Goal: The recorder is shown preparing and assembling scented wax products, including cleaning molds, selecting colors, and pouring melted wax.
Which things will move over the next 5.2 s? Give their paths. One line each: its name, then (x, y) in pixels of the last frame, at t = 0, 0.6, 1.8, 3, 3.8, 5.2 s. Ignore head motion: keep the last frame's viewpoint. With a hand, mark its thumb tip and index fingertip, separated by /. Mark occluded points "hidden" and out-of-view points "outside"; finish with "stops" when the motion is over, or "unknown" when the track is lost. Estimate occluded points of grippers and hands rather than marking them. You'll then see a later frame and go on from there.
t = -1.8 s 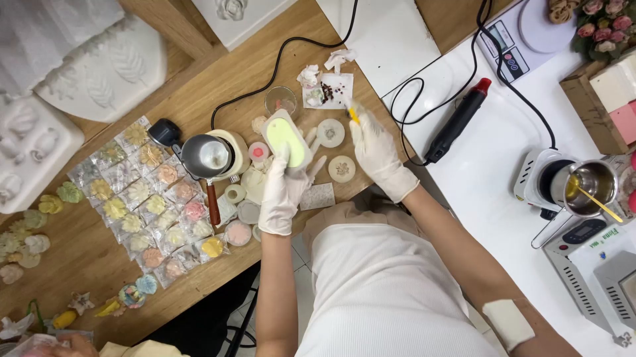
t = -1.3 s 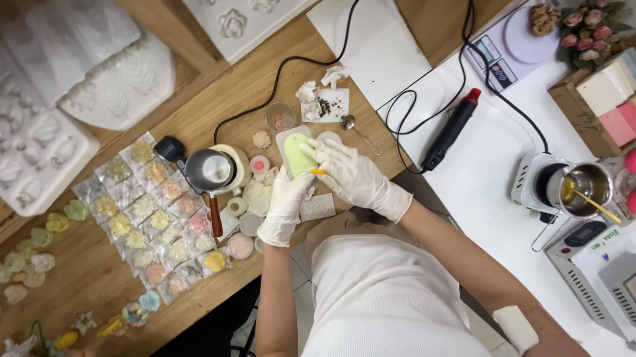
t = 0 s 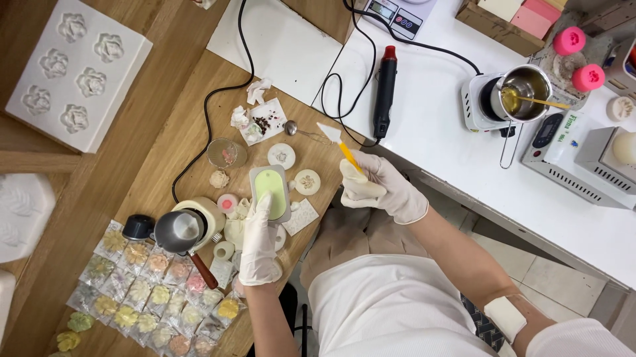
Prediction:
green oval wax tablet: (270, 192) (274, 183) (299, 176) (346, 165) (343, 139) (321, 147)
gray oval silicone mold: (270, 194) (274, 185) (298, 178) (348, 166) (343, 140) (321, 147)
yellow-handled craft knife: (347, 153) (304, 178) (297, 110) stops
left hand: (266, 197)/(271, 187) (256, 184)/(273, 174) (278, 181)/(285, 174) (306, 155)/(310, 147) (303, 146)/(323, 142) (305, 168)/(324, 160)
right hand: (354, 152)/(362, 179) (314, 182)/(315, 181) (303, 158)/(305, 161) (336, 123)/(329, 143) (345, 97)/(329, 119) (344, 143)/(331, 149)

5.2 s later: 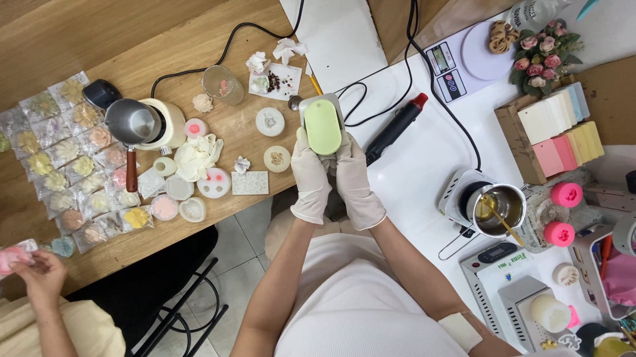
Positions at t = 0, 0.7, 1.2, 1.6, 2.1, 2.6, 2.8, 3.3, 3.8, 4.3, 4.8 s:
green oval wax tablet: (323, 126) (331, 135) (333, 145) (344, 146) (350, 143) (351, 146) (352, 145) (351, 145) (347, 146) (346, 148) (325, 149)
gray oval silicone mold: (323, 125) (332, 133) (335, 144) (342, 148) (347, 149) (349, 148) (351, 147) (351, 147) (348, 148) (347, 151) (343, 147)
left hand: (298, 132)/(318, 137) (305, 123)/(304, 110) (310, 112)/(322, 113) (319, 116)/(330, 121) (325, 129)/(335, 125) (333, 125)/(340, 127) (335, 125)/(340, 129) (337, 127)/(337, 131) (331, 127)/(330, 134) (331, 132)/(330, 137) (315, 139)/(327, 125)
right hand: (343, 135)/(331, 135) (337, 131)/(345, 91) (343, 129)/(339, 101) (350, 122)/(343, 105) (351, 118)/(342, 106) (358, 119)/(350, 108) (359, 120)/(351, 109) (357, 121)/(351, 109) (353, 122)/(347, 109) (351, 125)/(346, 113) (348, 128)/(353, 107)

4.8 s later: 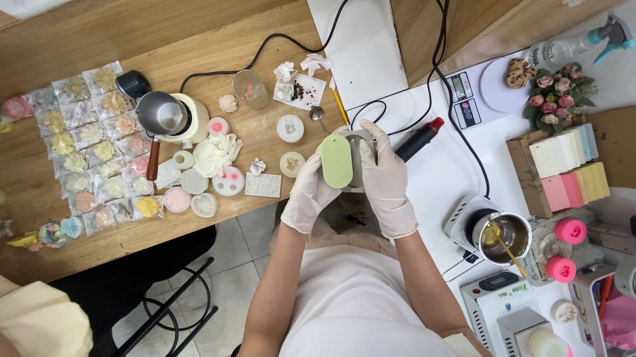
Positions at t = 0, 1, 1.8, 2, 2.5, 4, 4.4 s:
green oval wax tablet: (337, 161) (291, 153) (296, 157) (356, 161) (523, 221) (571, 251) (572, 229)
gray oval silicone mold: (356, 161) (356, 157) (284, 135) (284, 135) (284, 135) hidden hidden
left hand: (328, 151)/(340, 137) (253, 139)/(292, 135) (269, 133)/(302, 135) (349, 137)/(378, 145) (545, 191)/(571, 207) (551, 149)/(616, 131) (551, 154)/(615, 134)
right hand: (361, 142)/(367, 123) (364, 147)/(366, 140) (319, 147)/(318, 138) (368, 177)/(378, 154) (529, 237)/(534, 223) (581, 266)/(571, 256) (581, 244)/(570, 234)

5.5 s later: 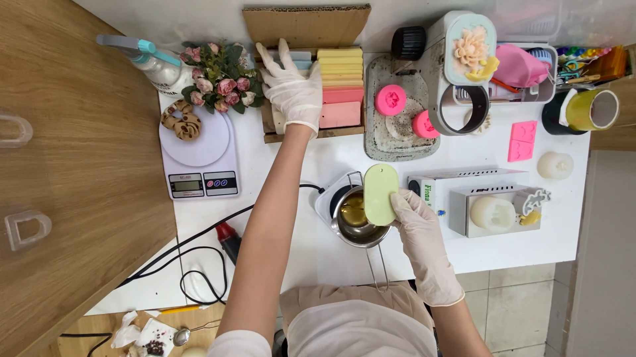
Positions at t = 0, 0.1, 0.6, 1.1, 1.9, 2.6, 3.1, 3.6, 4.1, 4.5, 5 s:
green oval wax tablet: (381, 194) (381, 193) (380, 192) (395, 167) (288, 68) (302, 67) stops
left hand: (317, 62)/(277, 38) (317, 65)/(278, 37) (315, 72)/(279, 39) (314, 73)/(275, 62) (313, 75)/(271, 64) (318, 73)/(258, 51) (319, 70)/(260, 39) (323, 77)/(260, 35) (321, 73)/(261, 40) (323, 68)/(264, 41) (313, 118)/(280, 80)
right hand: (398, 198)/(387, 194) (398, 196)/(387, 192) (398, 196)/(387, 194) (409, 171)/(402, 167) (300, 66)/(300, 59) (328, 57)/(328, 53) (336, 75)/(336, 72) (337, 79)/(336, 75) (337, 84)/(338, 79) (341, 77)/(340, 72) (397, 160)/(393, 146)

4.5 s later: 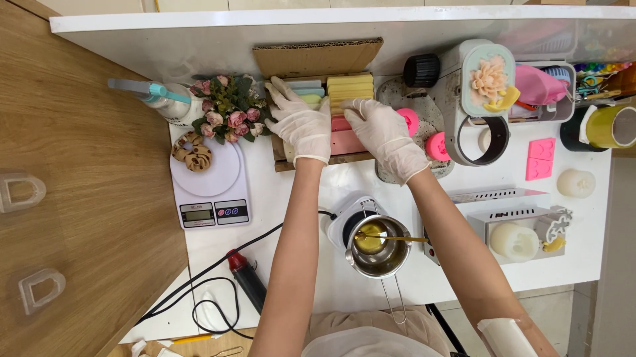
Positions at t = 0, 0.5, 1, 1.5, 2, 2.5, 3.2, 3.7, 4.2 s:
left hand: (328, 100)/(269, 78) (320, 151)/(286, 116) (338, 221)/(302, 184) outside outside (355, 354)/(320, 333) outside/(350, 352) outside outside
right hand: (348, 113)/(346, 107) (407, 200)/(402, 185) (487, 282)/(491, 264) (487, 344)/(487, 324) (487, 347)/(486, 330) (432, 309)/(426, 279) (416, 317)/(398, 305) outside outside

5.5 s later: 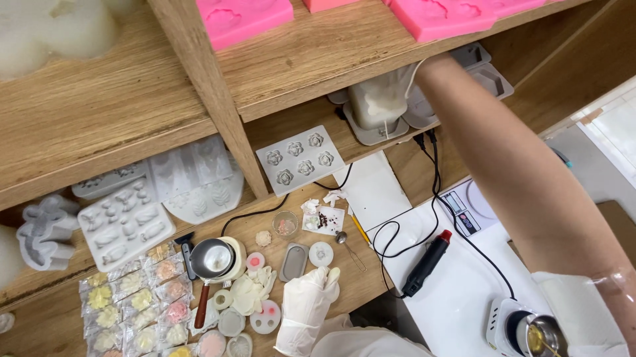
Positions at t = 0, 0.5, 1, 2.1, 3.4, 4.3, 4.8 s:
gray rectangular silicone mold: (471, 55) hidden hidden outside outside outside outside

